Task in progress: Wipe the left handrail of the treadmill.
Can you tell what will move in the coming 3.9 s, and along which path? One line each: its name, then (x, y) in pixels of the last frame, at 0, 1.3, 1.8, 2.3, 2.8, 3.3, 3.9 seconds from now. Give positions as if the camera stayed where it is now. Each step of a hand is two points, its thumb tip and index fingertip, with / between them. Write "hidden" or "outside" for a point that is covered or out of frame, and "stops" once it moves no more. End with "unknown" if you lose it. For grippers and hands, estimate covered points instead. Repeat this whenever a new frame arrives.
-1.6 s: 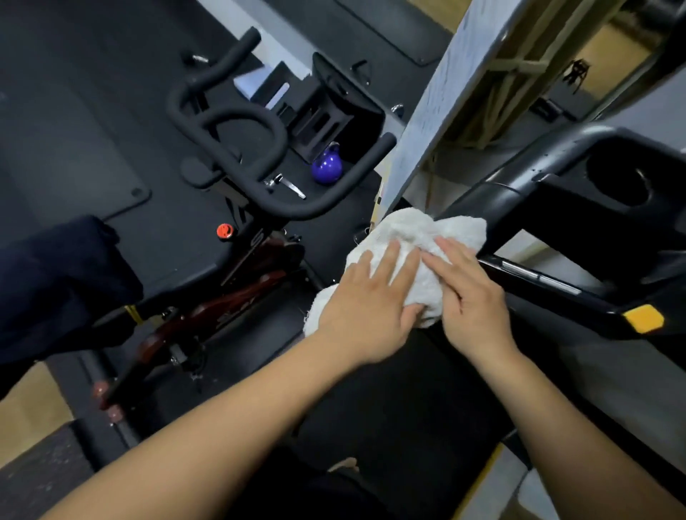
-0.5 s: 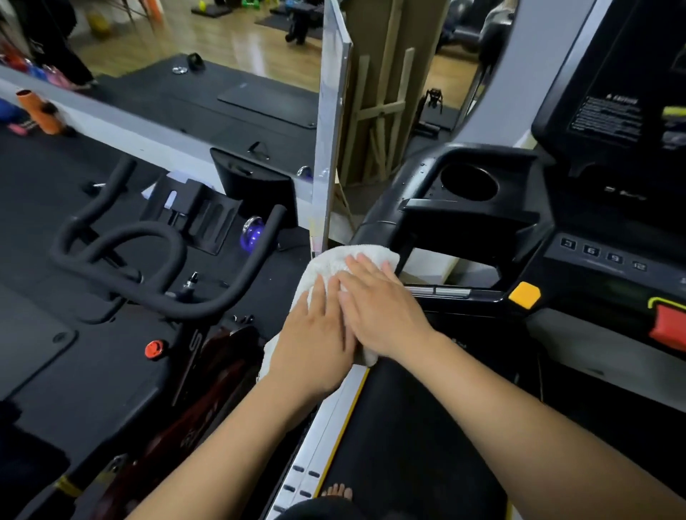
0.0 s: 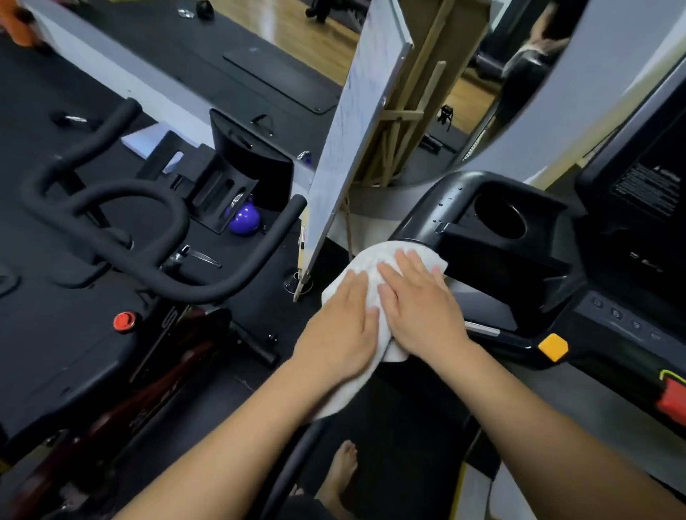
white cleaning cloth: (375, 295) (352, 316) (363, 316) (456, 304) (485, 316) (471, 328) (443, 324)
left hand: (374, 304)/(368, 283) (349, 298)/(360, 301) (368, 306)/(363, 290) (462, 340)/(456, 291) (488, 366)/(502, 327) (422, 320)/(408, 274) (424, 293)/(413, 251)
right hand: (384, 285)/(381, 265) (354, 293)/(341, 286) (376, 310)/(360, 295) (491, 344)/(477, 304) (495, 381)/(496, 319) (467, 351)/(461, 314) (451, 352)/(443, 327)

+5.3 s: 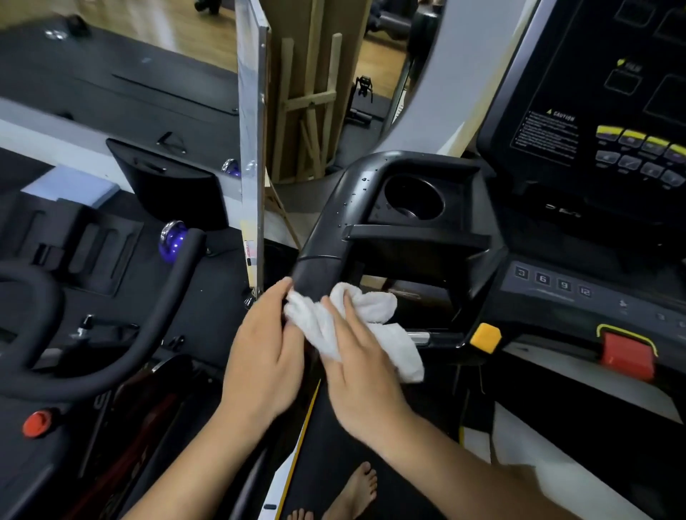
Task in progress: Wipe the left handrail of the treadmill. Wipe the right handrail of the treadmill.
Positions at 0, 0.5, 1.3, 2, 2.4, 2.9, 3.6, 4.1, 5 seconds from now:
white cleaning cloth: (354, 327) (279, 312) (294, 294) (336, 292) (354, 245) (321, 292) (317, 256) (263, 306) (279, 314)
left hand: (295, 314)/(308, 283) (248, 286)/(262, 295) (210, 248)/(217, 229) (284, 239)/(295, 259) (295, 255)/(332, 265) (217, 251)/(214, 219) (232, 210)/(278, 220) (246, 311)/(247, 276) (290, 398)/(240, 345)
right hand: (324, 349)/(314, 302) (275, 245)/(271, 265) (369, 234)/(346, 226) (345, 234)/(330, 226) (379, 183)/(342, 190) (408, 258)/(405, 210) (312, 184)/(306, 200) (267, 327)/(261, 293) (245, 322)/(255, 310)

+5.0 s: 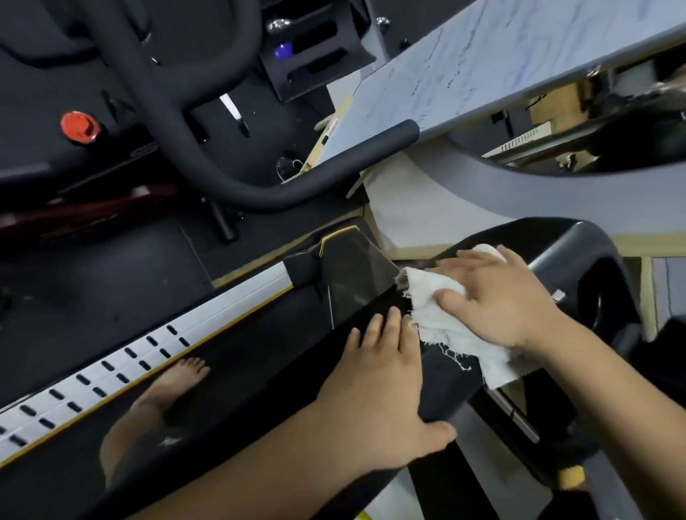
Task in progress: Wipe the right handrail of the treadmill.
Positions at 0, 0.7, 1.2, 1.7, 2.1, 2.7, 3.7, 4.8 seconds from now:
white cleaning cloth: (463, 316) (480, 294) (484, 311) (483, 312) (490, 322) (508, 253) (498, 238) (472, 245)
left hand: (453, 421)/(405, 305) (449, 410)/(384, 307) (427, 377)/(409, 304) (494, 347)/(448, 338) (514, 349)/(479, 347) (522, 298)/(471, 267) (522, 304)/(455, 264) (515, 296)/(441, 262)
right hand: (434, 295)/(419, 271) (452, 265)/(448, 258) (488, 294)/(470, 272) (497, 289)/(482, 280) (502, 292)/(496, 297) (493, 224)/(500, 238) (477, 229)/(466, 215) (447, 242)/(436, 243)

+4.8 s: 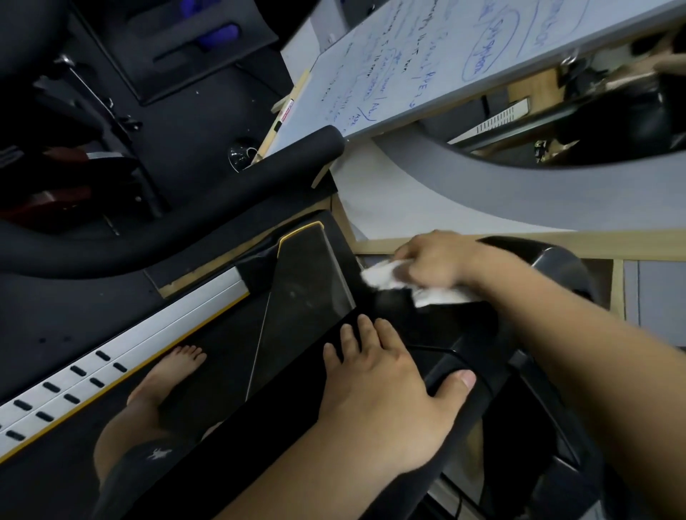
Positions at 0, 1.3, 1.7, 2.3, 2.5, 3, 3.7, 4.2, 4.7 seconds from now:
white cleaning cloth: (420, 281) (484, 266) (505, 298) (551, 247) (571, 262) (592, 297) (598, 302) (552, 255) (537, 249)
left hand: (462, 372)/(378, 311) (472, 376)/(416, 341) (522, 386)/(471, 336) (526, 344)/(488, 288) (522, 342)/(483, 289) (553, 299)/(528, 250) (563, 300)/(547, 267) (548, 301)/(523, 263) (541, 323)/(506, 291)
right hand: (390, 278)/(380, 276) (494, 254)/(480, 243) (510, 314)/(485, 306) (561, 253)/(534, 242) (586, 255)/(572, 238) (622, 293)/(609, 292) (623, 306)/(615, 294) (572, 246)/(560, 242) (537, 235)/(524, 226)

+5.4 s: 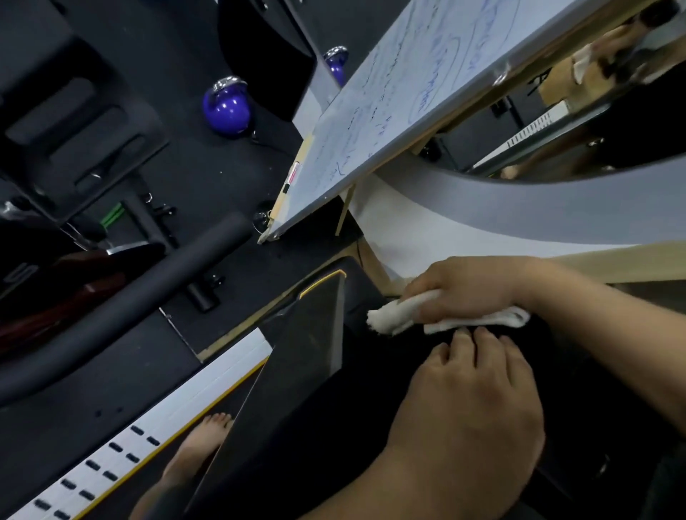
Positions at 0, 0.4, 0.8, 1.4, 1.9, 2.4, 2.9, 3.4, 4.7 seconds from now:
white cleaning cloth: (434, 313) (526, 283) (601, 312) (634, 353) (565, 348) (564, 457) (574, 455) (582, 437) (613, 454)
left hand: (505, 400)/(488, 364) (516, 409)/(498, 379) (533, 403)/(502, 376) (526, 386)/(517, 354) (487, 368)/(510, 366) (504, 369)/(515, 362) (505, 363)/(513, 361) (537, 412)/(552, 360) (587, 467)/(566, 363)
right hand: (413, 322)/(404, 322) (503, 271)/(498, 277) (610, 303)/(594, 285) (611, 350)/(600, 317) (581, 366)/(565, 336) (579, 485)/(566, 446) (587, 451)/(573, 418) (587, 416)/(571, 397) (639, 462)/(636, 437)

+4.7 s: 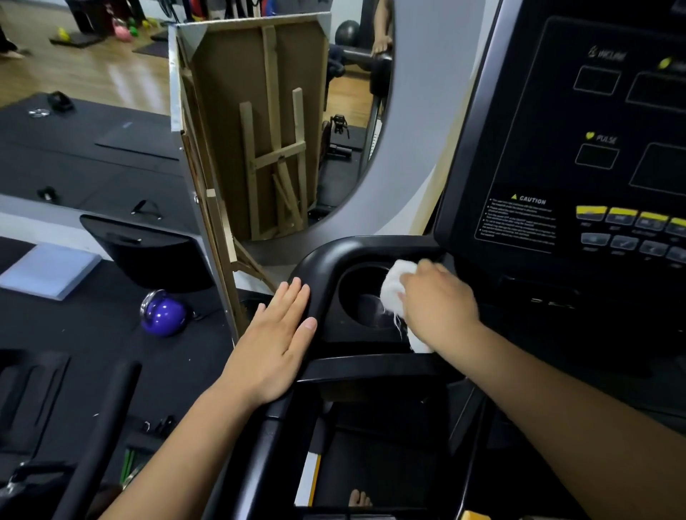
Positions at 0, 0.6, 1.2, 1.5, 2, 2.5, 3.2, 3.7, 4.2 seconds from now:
white cleaning cloth: (403, 298) (401, 283) (390, 279) (392, 295) (397, 289) (402, 306) (319, 333) (392, 348) (372, 323)
left hand: (312, 319)/(308, 282) (309, 318)/(306, 282) (309, 318)/(306, 282) (307, 317)/(306, 281) (306, 311)/(306, 282) (306, 309)/(308, 281) (299, 301)/(310, 283) (309, 312)/(308, 285) (348, 314)/(350, 292)
right hand: (410, 290)/(407, 279) (412, 271)/(412, 255) (412, 293)/(394, 263) (427, 297)/(407, 293) (433, 308)/(419, 296) (422, 293)/(408, 286) (335, 340)/(314, 317) (415, 348)/(389, 321) (409, 321)/(399, 272)

